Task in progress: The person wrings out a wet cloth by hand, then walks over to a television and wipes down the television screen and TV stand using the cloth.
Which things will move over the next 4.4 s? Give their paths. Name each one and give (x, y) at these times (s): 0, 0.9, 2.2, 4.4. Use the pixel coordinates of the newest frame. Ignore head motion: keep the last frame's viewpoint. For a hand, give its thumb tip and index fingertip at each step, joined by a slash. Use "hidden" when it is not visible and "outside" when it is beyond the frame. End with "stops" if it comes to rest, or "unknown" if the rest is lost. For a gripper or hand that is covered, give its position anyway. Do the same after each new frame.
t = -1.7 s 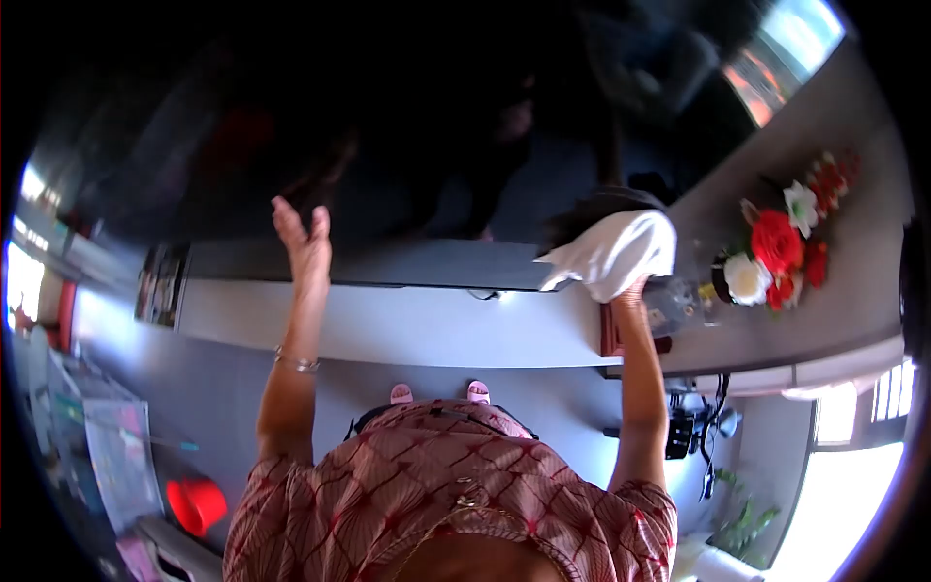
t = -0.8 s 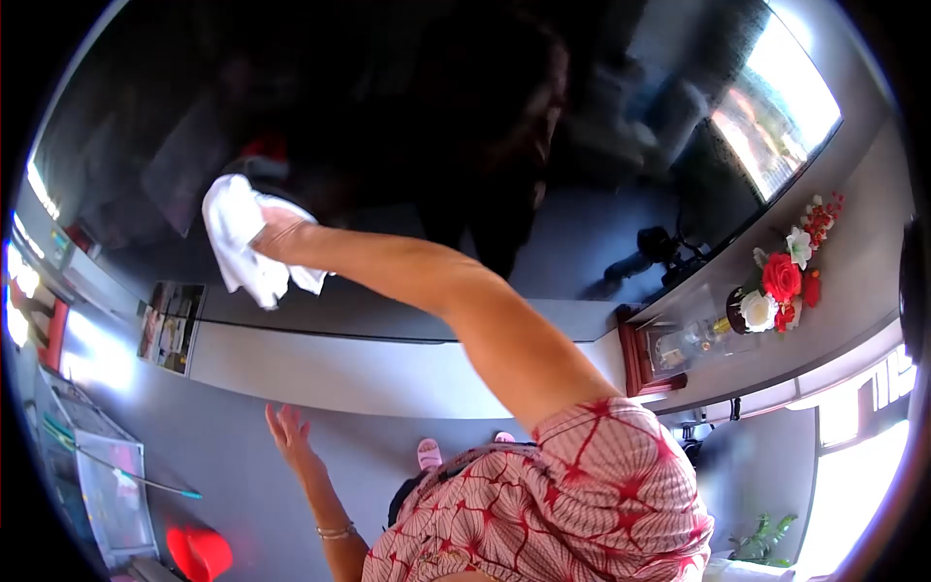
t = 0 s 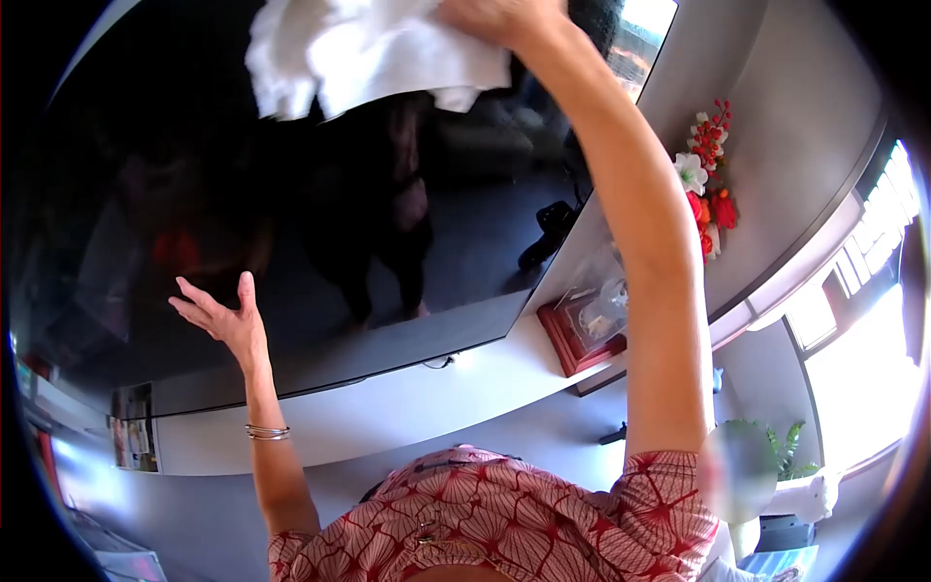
white cloth: (371, 55) (528, 148) (598, 87) (324, 392)
left hand: (244, 273)/(180, 277) (246, 271)/(182, 277) (247, 268)/(180, 277) (425, 510)/(426, 505)
right hand: outside (511, 134)/(511, 114) (583, 15)/outside (314, 387)/(309, 380)

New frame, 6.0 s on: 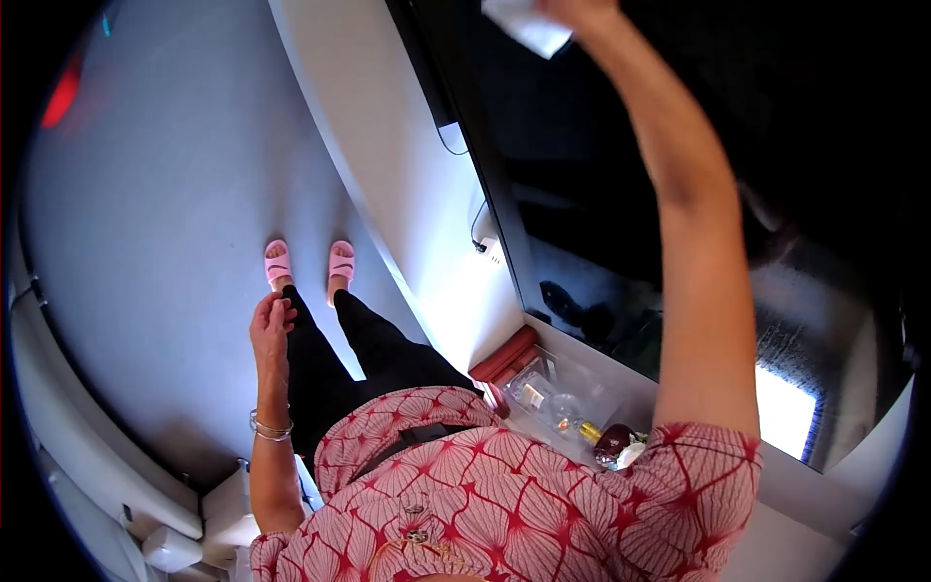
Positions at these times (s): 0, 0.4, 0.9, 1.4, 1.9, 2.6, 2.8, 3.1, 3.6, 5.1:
white cloth: hidden (532, 268) (712, 214) (605, 263) (544, 288) (718, 152) (782, 93) (573, 220) (691, 358) hidden

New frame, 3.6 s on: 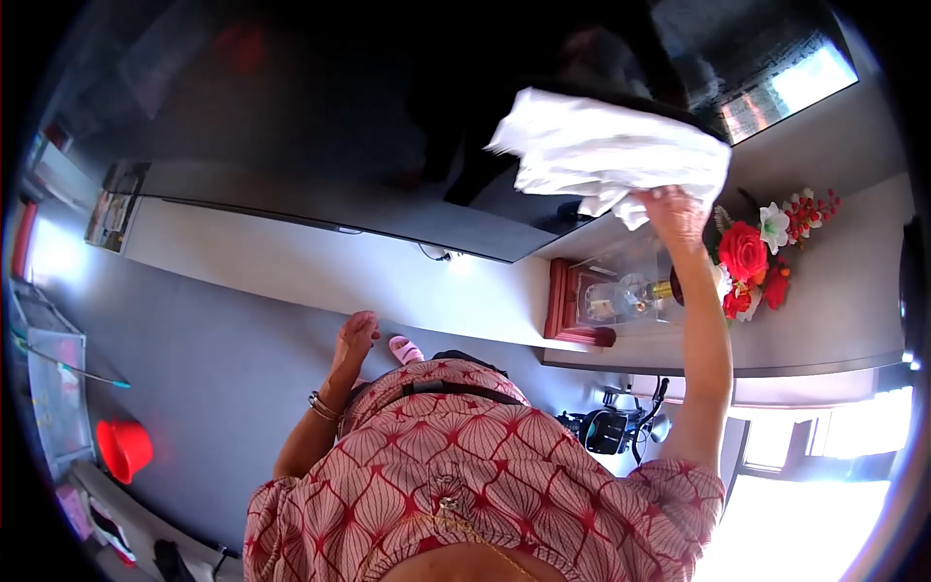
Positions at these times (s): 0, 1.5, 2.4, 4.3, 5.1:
white cloth: (611, 153) hidden (694, 153) (624, 160) (471, 196)

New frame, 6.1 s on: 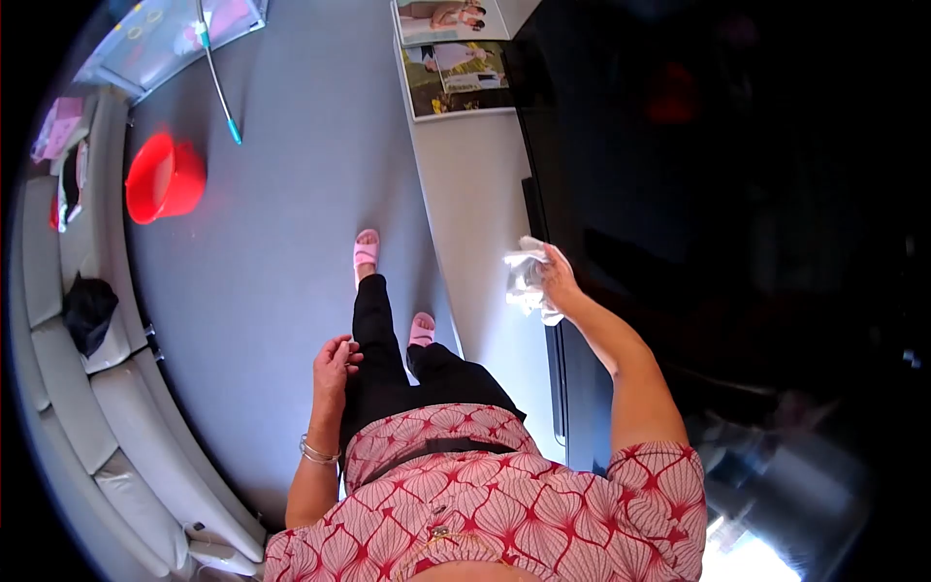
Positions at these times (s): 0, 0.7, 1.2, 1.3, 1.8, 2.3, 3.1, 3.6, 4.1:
white cloth: (529, 279) (516, 69) hidden hidden hidden hidden hidden hidden hidden
left hand: (346, 344)/(352, 338) (101, 260)/(127, 251) outside unknown
right hand: (541, 266)/(536, 248) (582, 65)/(528, 41) unknown

